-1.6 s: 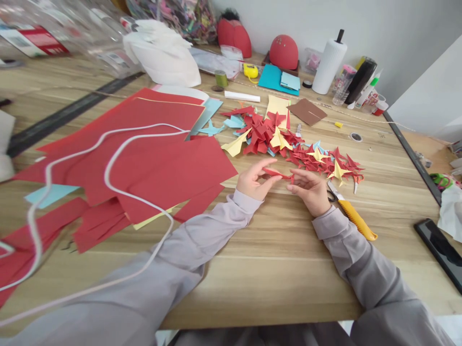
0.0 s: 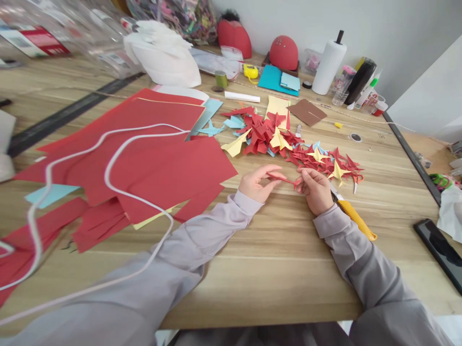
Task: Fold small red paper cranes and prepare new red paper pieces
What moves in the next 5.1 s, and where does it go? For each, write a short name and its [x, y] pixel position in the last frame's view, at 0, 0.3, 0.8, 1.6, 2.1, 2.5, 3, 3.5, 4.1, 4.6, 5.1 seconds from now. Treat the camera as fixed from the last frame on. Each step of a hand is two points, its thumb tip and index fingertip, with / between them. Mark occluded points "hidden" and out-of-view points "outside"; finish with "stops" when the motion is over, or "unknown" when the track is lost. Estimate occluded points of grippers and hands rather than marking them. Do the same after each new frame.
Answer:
left hand: [281, 180]/[281, 168] [279, 177]/[277, 163] [283, 177]/[273, 157] [282, 180]/[281, 170] [282, 180]/[281, 169] [285, 184]/[281, 166] [283, 181]/[284, 179] [280, 175]/[277, 172] [284, 185]/[285, 180] [289, 186]/[285, 181] [291, 189]/[287, 183]
right hand: [302, 171]/[298, 171] [293, 181]/[294, 171] [298, 179]/[296, 170] [289, 186]/[293, 172] [280, 195]/[280, 180] [294, 178]/[294, 175] [289, 187]/[299, 166] [289, 184]/[293, 174] [286, 186]/[288, 183] [284, 190]/[287, 186] [287, 189]/[291, 188]

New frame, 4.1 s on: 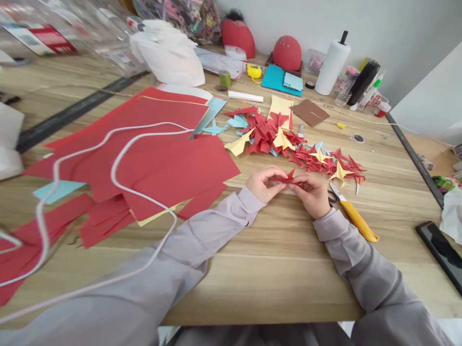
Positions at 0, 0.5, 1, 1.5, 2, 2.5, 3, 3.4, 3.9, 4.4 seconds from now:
right hand: [289, 186]/[291, 183] [287, 190]/[290, 185] [289, 189]/[293, 188] [289, 188]/[293, 183] [289, 187]/[294, 185] [289, 188]/[294, 183] [290, 186]/[295, 183] [291, 184]/[299, 185] stops

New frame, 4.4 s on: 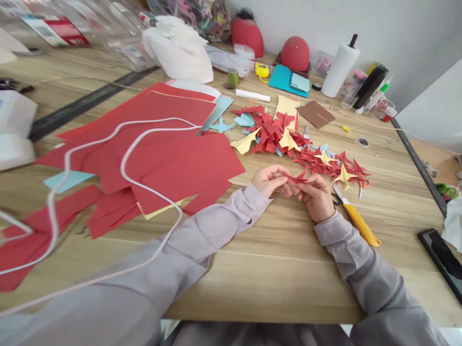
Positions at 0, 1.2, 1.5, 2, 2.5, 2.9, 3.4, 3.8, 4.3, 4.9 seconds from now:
left hand: [292, 180]/[289, 177] [296, 184]/[291, 177] [299, 187]/[296, 183] [298, 187]/[295, 179] [298, 188]/[295, 182] [295, 190]/[296, 187] [298, 191]/[288, 182] [297, 189]/[285, 177] stops

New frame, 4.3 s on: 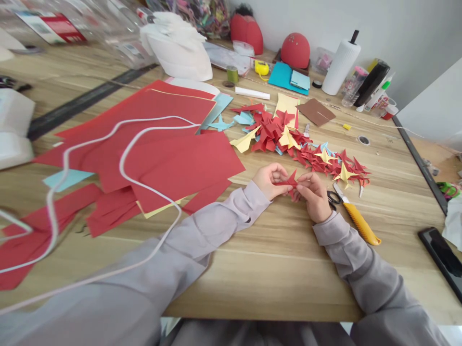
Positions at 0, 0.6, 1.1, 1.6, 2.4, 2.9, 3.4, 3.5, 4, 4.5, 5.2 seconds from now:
left hand: [298, 190]/[285, 176] [297, 189]/[284, 175] [297, 190]/[285, 176] [297, 186]/[286, 172] [296, 181]/[286, 171] [297, 180]/[285, 173] [297, 177]/[290, 179] [298, 179]/[291, 183] [296, 176]/[291, 181] [294, 176]/[289, 179] [290, 168]/[284, 175]
right hand: [296, 185]/[300, 182] [300, 182]/[301, 179] [299, 182]/[300, 178] [301, 179]/[306, 172] [293, 183]/[294, 192] stops

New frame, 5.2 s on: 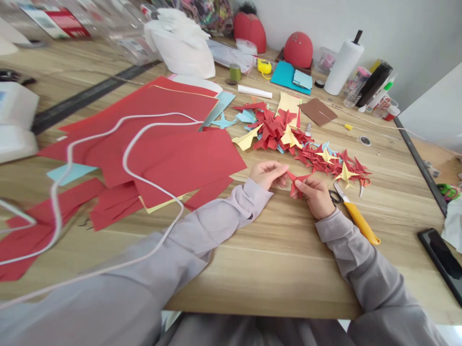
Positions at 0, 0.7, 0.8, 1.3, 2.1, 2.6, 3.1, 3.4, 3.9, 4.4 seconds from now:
left hand: [292, 166]/[286, 173] [285, 159]/[285, 168] [290, 163]/[287, 171] [296, 172]/[290, 175] [301, 186]/[293, 188] [299, 189]/[292, 190] [298, 191]/[290, 190] [299, 191]/[292, 190] stops

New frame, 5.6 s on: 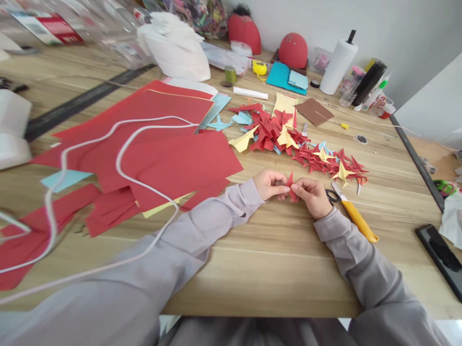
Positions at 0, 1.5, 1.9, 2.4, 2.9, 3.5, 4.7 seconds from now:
small red paper crane: [290, 185] [296, 177] [291, 181] [288, 181] [287, 183] stops
left hand: [295, 193]/[286, 192] [289, 168]/[280, 175] [299, 186]/[295, 185] [298, 187]/[293, 186] [297, 189]/[294, 187] [295, 190]/[292, 188] [292, 190]/[288, 191]
right hand: [291, 187]/[292, 195] [301, 175]/[300, 184] [298, 178]/[292, 191] [293, 180]/[291, 191] [295, 180]/[292, 193] [294, 182]/[293, 193] [292, 186]/[289, 194]

